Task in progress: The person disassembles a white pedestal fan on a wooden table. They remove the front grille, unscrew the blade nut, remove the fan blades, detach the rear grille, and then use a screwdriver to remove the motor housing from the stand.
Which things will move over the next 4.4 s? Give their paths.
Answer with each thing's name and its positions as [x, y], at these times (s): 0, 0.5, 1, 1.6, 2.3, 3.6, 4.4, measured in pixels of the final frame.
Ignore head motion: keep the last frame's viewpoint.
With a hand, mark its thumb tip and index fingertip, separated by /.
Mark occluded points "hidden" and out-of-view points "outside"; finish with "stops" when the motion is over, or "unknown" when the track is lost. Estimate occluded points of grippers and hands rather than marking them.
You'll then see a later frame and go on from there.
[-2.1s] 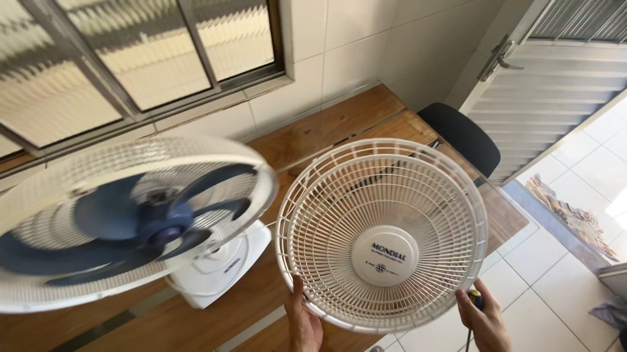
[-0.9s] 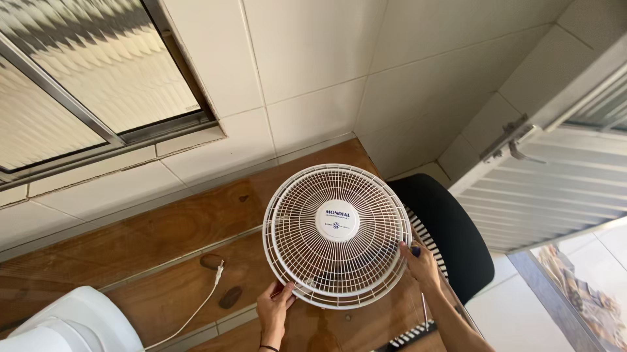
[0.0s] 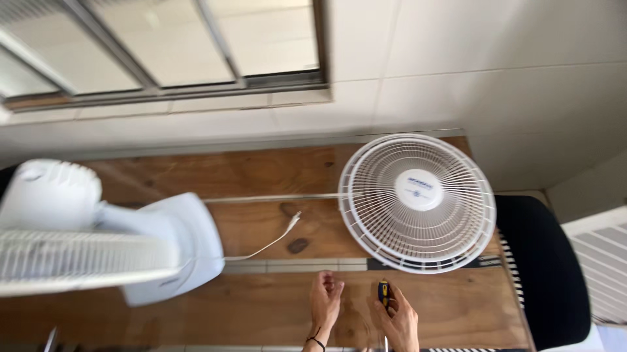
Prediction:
screwdriver with navy and yellow handle: [385, 308] outside outside outside hidden outside outside
white fan body with rear grille: [108, 244] [108, 244] [108, 244] [108, 244] [99, 263] [134, 320] [117, 326]
blue six-blade fan propeller: [101, 252] [101, 252] [101, 252] [101, 252] [104, 259] [114, 300] [106, 307]
small dark blue blade nut: [39, 281] [39, 281] [39, 281] [39, 281] [36, 286] [83, 307] [85, 312]
left hand: [342, 281]/[332, 273] outside outside outside outside [48, 347]/[98, 328] outside/[3, 334]
right hand: [376, 301]/[390, 279] outside/[245, 321] outside/[183, 339] [128, 335]/[136, 321] [189, 280]/[213, 252] [137, 227]/[163, 228] [146, 228]/[165, 221]

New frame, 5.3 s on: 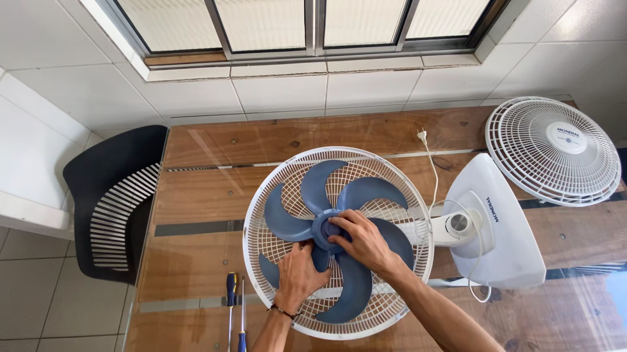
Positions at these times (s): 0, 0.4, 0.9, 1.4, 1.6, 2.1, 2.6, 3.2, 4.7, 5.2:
left hand: [329, 271]/[315, 241] [329, 269]/[316, 240] [329, 271]/[315, 245] [327, 272]/[313, 257] [328, 271]/[313, 255] [326, 272]/[313, 255] [327, 268]/[313, 257] [328, 269]/[314, 253] stops
right hand: [331, 240]/[331, 219] [328, 240]/[332, 217] [328, 240]/[331, 219] [329, 244]/[333, 222] [330, 245]/[334, 226] [346, 227]/[332, 215] [340, 226]/[331, 214] [332, 237]/[321, 220] [334, 243]/[330, 213] [327, 246]/[340, 211]

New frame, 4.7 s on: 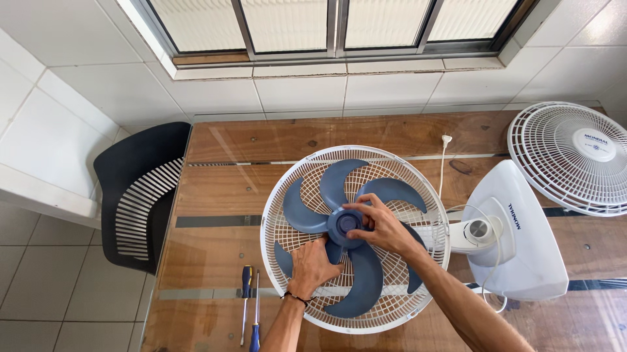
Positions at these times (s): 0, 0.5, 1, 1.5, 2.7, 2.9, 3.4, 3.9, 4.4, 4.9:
right hand: [349, 241]/[346, 211] [342, 243]/[356, 209] [348, 241]/[355, 222] [352, 233]/[341, 216] [349, 241]/[343, 209] [353, 229]/[342, 214] [348, 250]/[343, 203] [336, 239]/[356, 216] [348, 235]/[353, 216] [343, 244]/[343, 214]

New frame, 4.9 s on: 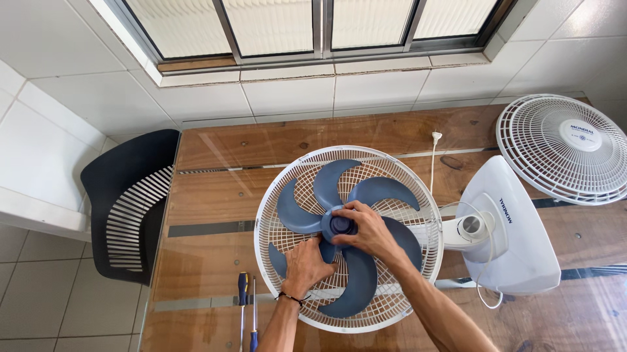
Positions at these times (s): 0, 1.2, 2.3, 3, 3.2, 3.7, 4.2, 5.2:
small dark blue blade nut: [341, 224] [340, 225] [341, 225] [341, 225] [339, 225] [341, 223] [357, 195] [582, 186]
left hand: [336, 267]/[324, 247] [335, 269]/[323, 249] [335, 267]/[321, 255] [335, 267]/[321, 252] [336, 266]/[321, 249] [336, 266]/[320, 251] [334, 265]/[321, 248] [408, 206]/[390, 175]
right hand: [335, 245]/[335, 214] [337, 238]/[340, 215] [350, 232]/[338, 214] [343, 241]/[335, 217] [345, 239]/[329, 224] [340, 244]/[337, 205] [354, 215]/[358, 181] [567, 198]/[587, 178]

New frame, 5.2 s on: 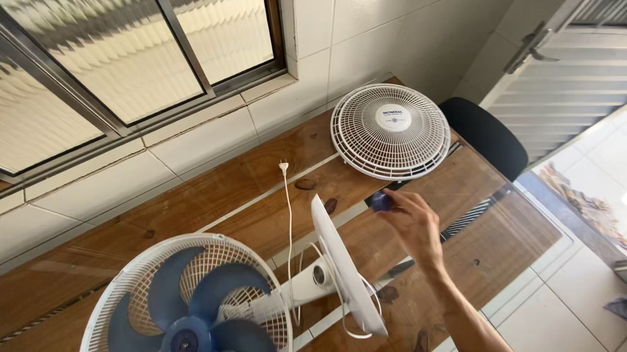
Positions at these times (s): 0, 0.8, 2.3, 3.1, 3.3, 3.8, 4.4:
blue six-blade fan propeller: [186, 337] [186, 337] [186, 337] [186, 337] [217, 331] [212, 332] [204, 335]
small dark blue blade nut: [381, 201] [337, 157] [317, 147] stops
left hand: [216, 308]/[187, 282] [314, 180]/[300, 157] [286, 204]/[248, 172] outside/[163, 323] outside/[173, 316] outside/[147, 330] outside/[142, 329]
right hand: [378, 215]/[384, 191] [335, 165]/[340, 147] [299, 168]/[294, 155] outside/[180, 333] outside/[184, 324] [224, 347]/[175, 325] outside/[155, 343]

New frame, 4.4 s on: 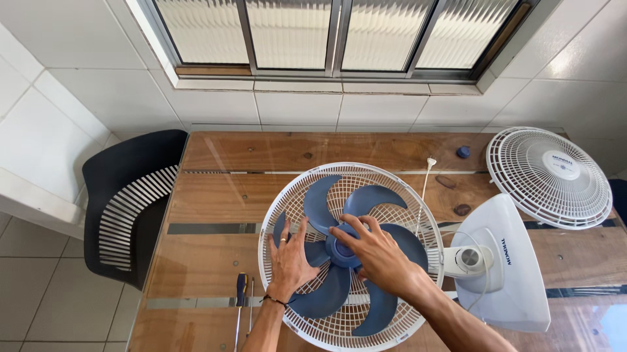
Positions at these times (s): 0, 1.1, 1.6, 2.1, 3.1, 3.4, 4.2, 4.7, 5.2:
white fan body with rear grille: [428, 261] [430, 263] [429, 266] [429, 268] [426, 281] [424, 285] [408, 293] [388, 259] [388, 259]
blue six-blade fan propeller: [345, 247] [344, 249] [344, 249] [344, 251] [337, 252] [333, 251] [346, 221] [425, 205] outside
left hand: [318, 270]/[303, 217] [273, 236]/[265, 202] [276, 233]/[267, 202] [272, 238]/[266, 202] [271, 235]/[269, 229] [270, 234]/[272, 228] [261, 229]/[252, 213] [296, 193]/[299, 185] [513, 203]/[516, 199]
right hand: [365, 279]/[332, 229] [353, 281]/[328, 228] [355, 281]/[328, 230] [359, 282]/[328, 231] [356, 284]/[318, 237] [355, 280]/[314, 239] [356, 254]/[329, 192] [419, 240]/[429, 172] [606, 262]/outside

